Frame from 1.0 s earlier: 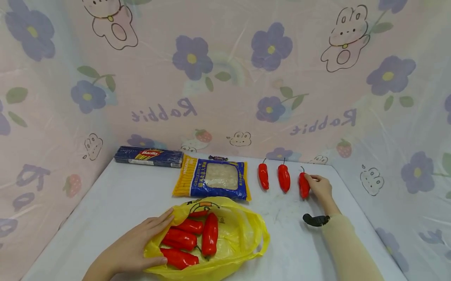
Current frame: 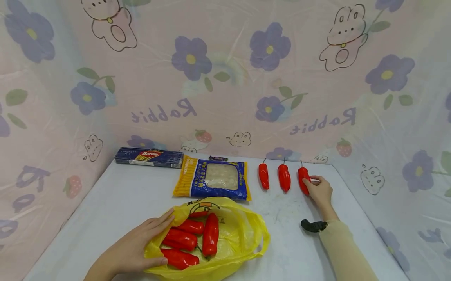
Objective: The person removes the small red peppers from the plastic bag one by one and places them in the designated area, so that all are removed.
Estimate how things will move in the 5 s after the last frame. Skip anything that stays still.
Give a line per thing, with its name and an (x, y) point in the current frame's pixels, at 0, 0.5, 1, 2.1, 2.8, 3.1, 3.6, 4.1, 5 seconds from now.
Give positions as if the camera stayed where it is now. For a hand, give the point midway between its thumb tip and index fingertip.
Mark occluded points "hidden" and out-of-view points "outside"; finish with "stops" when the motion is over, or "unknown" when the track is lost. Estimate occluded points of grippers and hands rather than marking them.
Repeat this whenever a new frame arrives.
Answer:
right hand: (312, 180) (311, 179) (312, 179) (279, 178) (247, 191) (227, 216) (212, 243) (211, 253) (211, 249)

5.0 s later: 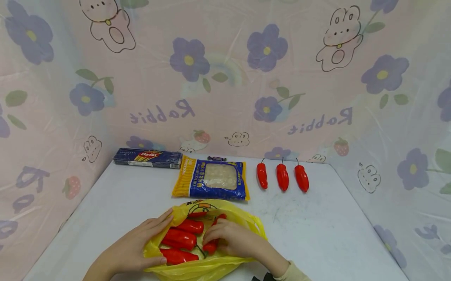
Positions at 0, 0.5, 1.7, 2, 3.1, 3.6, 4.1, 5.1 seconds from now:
small red pepper: (214, 235) (212, 236) (215, 237) (214, 236) (241, 201) (262, 188) (286, 186) (318, 188)
right hand: (210, 249) (209, 245) (211, 244) (211, 241) (242, 202) (263, 182) (288, 176) (324, 178)

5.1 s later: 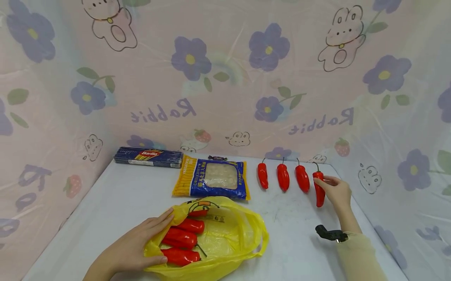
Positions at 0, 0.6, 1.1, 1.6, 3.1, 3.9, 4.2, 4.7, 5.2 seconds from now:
right hand: (324, 178) (330, 182) (329, 183) (330, 186) (335, 179) (290, 174) (273, 176) (250, 183) (226, 190)

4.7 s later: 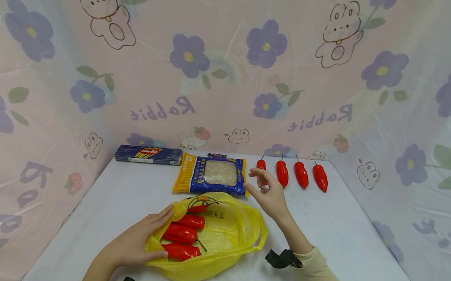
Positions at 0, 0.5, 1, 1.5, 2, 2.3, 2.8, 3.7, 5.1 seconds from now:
right hand: (248, 179) (225, 186) (211, 201) (192, 246) (189, 267) (192, 270) (193, 273) (196, 255) (200, 243)

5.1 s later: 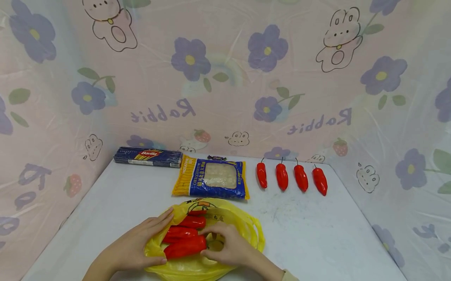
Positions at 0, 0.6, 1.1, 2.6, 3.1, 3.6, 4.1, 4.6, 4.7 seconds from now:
small red pepper: (185, 247) (195, 230) (215, 212) (283, 184) (290, 182) (286, 187) (280, 192) (274, 202) (271, 204)
right hand: (200, 246) (213, 226) (235, 207) (298, 177) (307, 173) (299, 173) (291, 177) (279, 184) (276, 187)

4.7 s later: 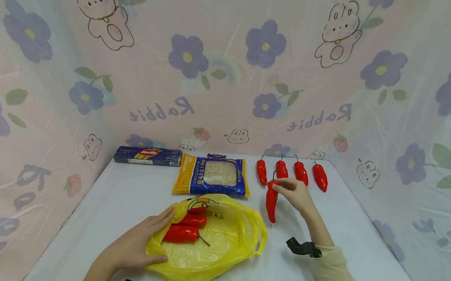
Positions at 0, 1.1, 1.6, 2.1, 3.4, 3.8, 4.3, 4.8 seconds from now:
small red pepper: (271, 201) (268, 206) (269, 207) (275, 210) (271, 209) stops
right hand: (276, 185) (271, 191) (271, 190) (274, 190) (271, 195) (272, 197) (273, 195) (278, 189)

